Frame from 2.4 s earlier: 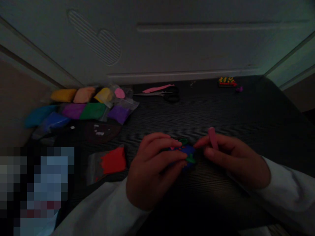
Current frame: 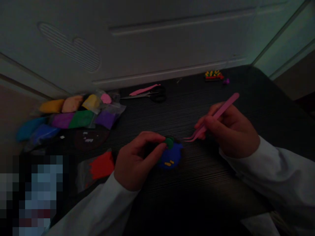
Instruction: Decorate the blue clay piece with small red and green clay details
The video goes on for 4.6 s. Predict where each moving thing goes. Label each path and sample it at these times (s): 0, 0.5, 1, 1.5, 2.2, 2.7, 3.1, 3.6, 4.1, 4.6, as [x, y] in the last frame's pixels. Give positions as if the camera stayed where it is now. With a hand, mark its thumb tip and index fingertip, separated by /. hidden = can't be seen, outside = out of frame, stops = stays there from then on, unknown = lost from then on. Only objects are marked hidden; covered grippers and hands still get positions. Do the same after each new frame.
pink curved tweezers: [215, 117] [220, 132] [217, 136] [213, 132] [207, 127] [207, 127] [207, 128] [207, 127] [213, 119] [209, 126]
small green clay leaf: [169, 142] [165, 140] [171, 146] [173, 146] [179, 146] [178, 146] [179, 146] [179, 146] stops
left hand: [164, 146]/[165, 139] [161, 141]/[159, 135] [165, 148]/[168, 141] [163, 145]/[165, 138] [165, 149]/[173, 144] [169, 155]/[179, 149] [169, 154]/[178, 148] [173, 158]/[181, 148] stops
right hand: [204, 119]/[210, 117] [199, 136]/[212, 132] [197, 140]/[206, 138] [197, 133]/[206, 131] [193, 130]/[200, 127] [192, 131]/[200, 127] [191, 131]/[199, 128] [191, 130]/[200, 127] [198, 119]/[206, 118] [193, 128]/[197, 125]

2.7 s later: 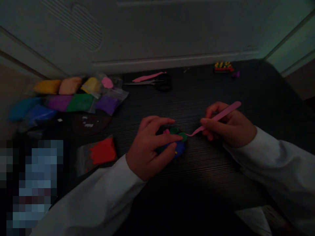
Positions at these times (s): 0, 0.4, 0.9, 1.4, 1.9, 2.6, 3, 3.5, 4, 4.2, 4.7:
pink curved tweezers: [217, 118] [216, 118] [216, 118] [223, 111] [219, 117] [219, 118] [220, 118] [207, 121] [194, 113] stops
left hand: [173, 144]/[183, 139] [173, 143]/[182, 139] [177, 148]/[185, 139] [177, 149]/[184, 139] [178, 148]/[185, 138] [178, 147]/[185, 138] [179, 148]/[186, 138] [166, 132]/[170, 122] [162, 130]/[168, 117] [166, 131]/[172, 118] [163, 127]/[169, 113]
right hand: [199, 121]/[207, 119] [198, 121]/[207, 119] [198, 121]/[207, 119] [205, 110]/[214, 109] [200, 119]/[205, 117] [200, 122]/[202, 119] [200, 121]/[202, 119] [203, 122]/[196, 115] [201, 126]/[190, 120] [195, 137]/[183, 129] [192, 139]/[181, 129]

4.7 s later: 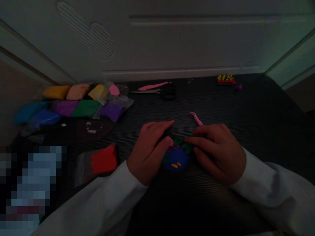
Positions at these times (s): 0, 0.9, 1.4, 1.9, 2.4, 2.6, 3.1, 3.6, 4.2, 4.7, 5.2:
left hand: [167, 137]/[174, 123] [168, 136]/[175, 135] [169, 136]/[176, 133] [173, 137]/[181, 136] [174, 137]/[181, 136] stops

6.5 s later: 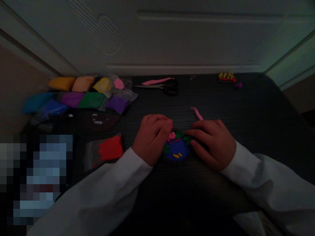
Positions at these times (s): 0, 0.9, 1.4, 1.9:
left hand: [170, 123]/[175, 130] [170, 130]/[168, 125] [168, 140]/[165, 129] unknown
right hand: [192, 143]/[185, 133] [204, 133]/[200, 126] [195, 147]/[197, 137] [196, 147]/[196, 137]

